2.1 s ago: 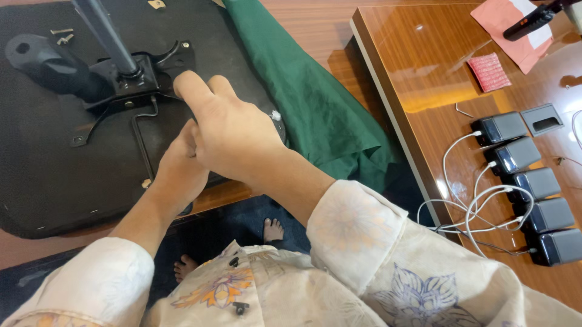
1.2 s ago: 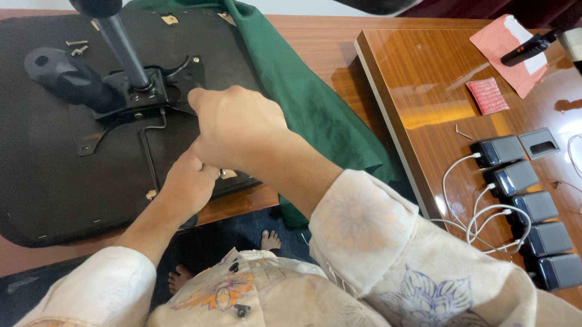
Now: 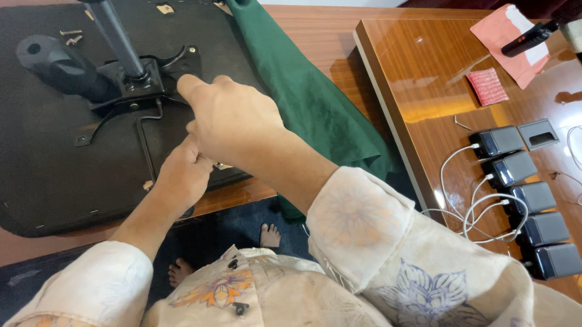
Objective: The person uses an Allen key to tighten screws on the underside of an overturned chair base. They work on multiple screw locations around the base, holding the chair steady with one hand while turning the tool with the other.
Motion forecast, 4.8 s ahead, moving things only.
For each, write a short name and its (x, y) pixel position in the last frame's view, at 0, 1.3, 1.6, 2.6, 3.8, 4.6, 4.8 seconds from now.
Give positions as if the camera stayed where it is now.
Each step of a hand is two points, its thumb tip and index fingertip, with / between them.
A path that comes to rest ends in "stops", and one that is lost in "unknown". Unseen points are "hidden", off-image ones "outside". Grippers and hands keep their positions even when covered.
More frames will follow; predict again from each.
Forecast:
left hand: (212, 153)/(217, 139) (225, 138)/(223, 132) (226, 143)/(216, 128) (223, 138)/(217, 125) (210, 153)/(210, 129) (205, 143)/(203, 136) (213, 147)/(209, 130)
right hand: (191, 134)/(197, 103) (211, 137)/(229, 107) (198, 122)/(228, 107) (197, 126)/(215, 103) (194, 153)/(181, 111) (183, 135)/(175, 94) (197, 141)/(182, 101)

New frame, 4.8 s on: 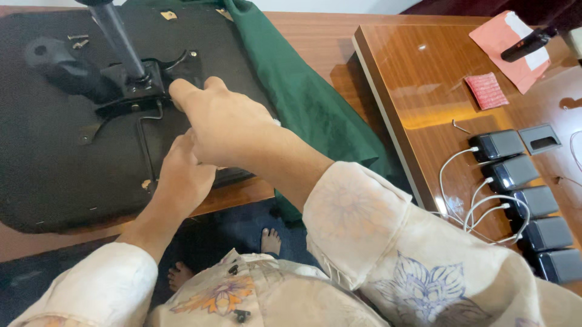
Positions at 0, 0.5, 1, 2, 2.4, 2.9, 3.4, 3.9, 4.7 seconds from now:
black-handled screwdriver tool: hidden (204, 132) (205, 142) hidden hidden hidden hidden (237, 117) (245, 120)
left hand: (217, 152)/(214, 135) (221, 143)/(215, 139) (220, 137)/(216, 130) (229, 169)/(221, 150) (252, 158)/(244, 153) (247, 167)/(239, 161) (235, 176)/(226, 178) (222, 168)/(224, 159) (221, 179)/(225, 171)
right hand: (201, 147)/(187, 107) (208, 141)/(187, 118) (207, 132)/(202, 110) (231, 132)/(231, 98) (235, 133)/(225, 93) (244, 134)/(241, 104) (232, 142)/(221, 97) (240, 128)/(234, 96) (240, 120)/(247, 93)

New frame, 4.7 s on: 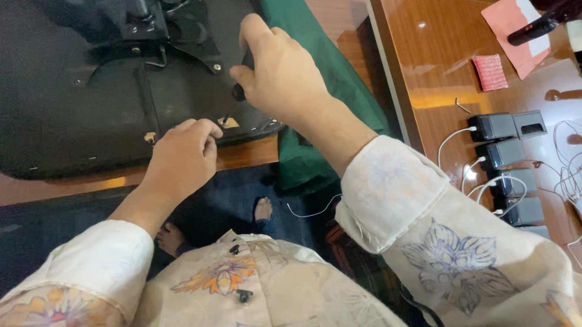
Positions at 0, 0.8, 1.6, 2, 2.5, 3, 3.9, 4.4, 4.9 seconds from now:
black-handled screwdriver tool: (245, 73) (216, 68) hidden hidden hidden hidden (183, 140) (180, 148) (171, 88)
left hand: (214, 138)/(218, 129) (201, 149)/(218, 134) (198, 145)/(209, 134) (196, 146)/(216, 130) (194, 148)/(215, 131) (193, 148)/(211, 133) (155, 177)/(173, 154) (144, 187)/(164, 160) (143, 184)/(167, 163)
right hand: (238, 72)/(249, 40) (223, 82)/(209, 43) (209, 99)/(199, 63) (206, 94)/(204, 55) (202, 89)/(203, 62) (206, 89)/(206, 56) (167, 102)/(139, 61) (156, 111)/(140, 79) (184, 105)/(160, 70)

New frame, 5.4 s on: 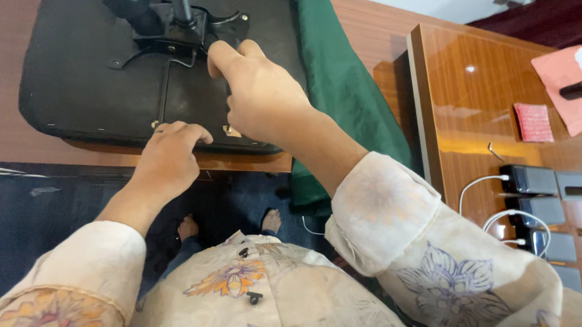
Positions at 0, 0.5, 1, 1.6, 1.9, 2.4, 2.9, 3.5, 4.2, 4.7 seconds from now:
black-handled screwdriver tool: (228, 93) (245, 86) (246, 95) hidden hidden hidden hidden hidden hidden (233, 117)
left hand: (188, 152)/(209, 138) (193, 150)/(215, 137) (194, 147)/(215, 137) (205, 143)/(213, 147) (244, 127)/(236, 107) (250, 117)/(246, 106) (228, 118)/(232, 112) (222, 146)/(218, 144) (224, 146)/(218, 145) (214, 128)/(221, 119)
right hand: (238, 106)/(221, 73) (251, 91)/(236, 63) (247, 89)/(251, 66) (227, 105)/(221, 74) (231, 112)/(229, 81) (240, 121)/(232, 88) (210, 96)/(216, 78) (224, 98)/(215, 81) (237, 111)/(226, 71) (230, 93)/(220, 55)

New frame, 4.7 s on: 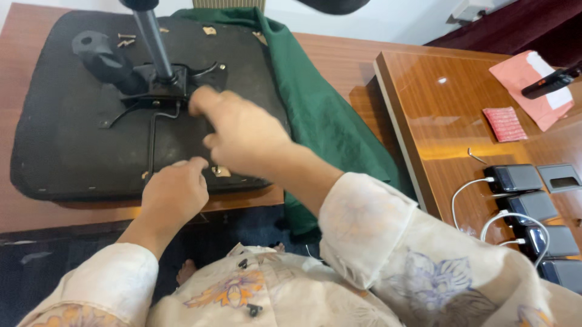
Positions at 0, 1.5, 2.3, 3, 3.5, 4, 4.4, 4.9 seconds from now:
black-handled screwdriver tool: (215, 162) (303, 119) (299, 124) (299, 128) (258, 130) hidden hidden hidden
left hand: (200, 171)/(205, 162) (189, 170)/(194, 164) (193, 171)/(197, 165) (193, 169)/(198, 165) (248, 166)/(246, 143) (288, 158)/(286, 152) (295, 156)/(296, 150) (286, 176)/(285, 168)
right hand: (209, 140)/(195, 108) (300, 126)/(301, 106) (297, 136)/(294, 115) (297, 140)/(294, 121) (265, 132)/(260, 121) (255, 147)/(253, 127) (255, 150)/(240, 124) (266, 153)/(257, 127)

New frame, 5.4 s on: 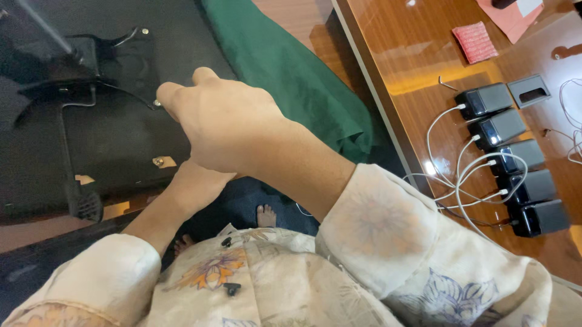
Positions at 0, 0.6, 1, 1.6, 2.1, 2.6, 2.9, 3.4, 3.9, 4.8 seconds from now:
black-handled screwdriver tool: hidden hidden hidden hidden (191, 112) (217, 108) (220, 107) (218, 108) hidden hidden
left hand: (242, 152)/(249, 142) (208, 144)/(200, 139) (207, 150)/(196, 140) (194, 143)/(188, 139) (215, 169)/(208, 145) (227, 180)/(223, 144) (226, 181)/(222, 144) (229, 183)/(226, 146) (226, 175)/(225, 150) (226, 178)/(226, 149)
right hand: (202, 151)/(178, 106) (186, 148)/(161, 98) (173, 149)/(134, 99) (176, 146)/(130, 89) (197, 119)/(186, 94) (229, 112)/(206, 92) (233, 119)/(209, 93) (232, 117)/(207, 93) (222, 124)/(216, 92) (228, 128)/(213, 93)

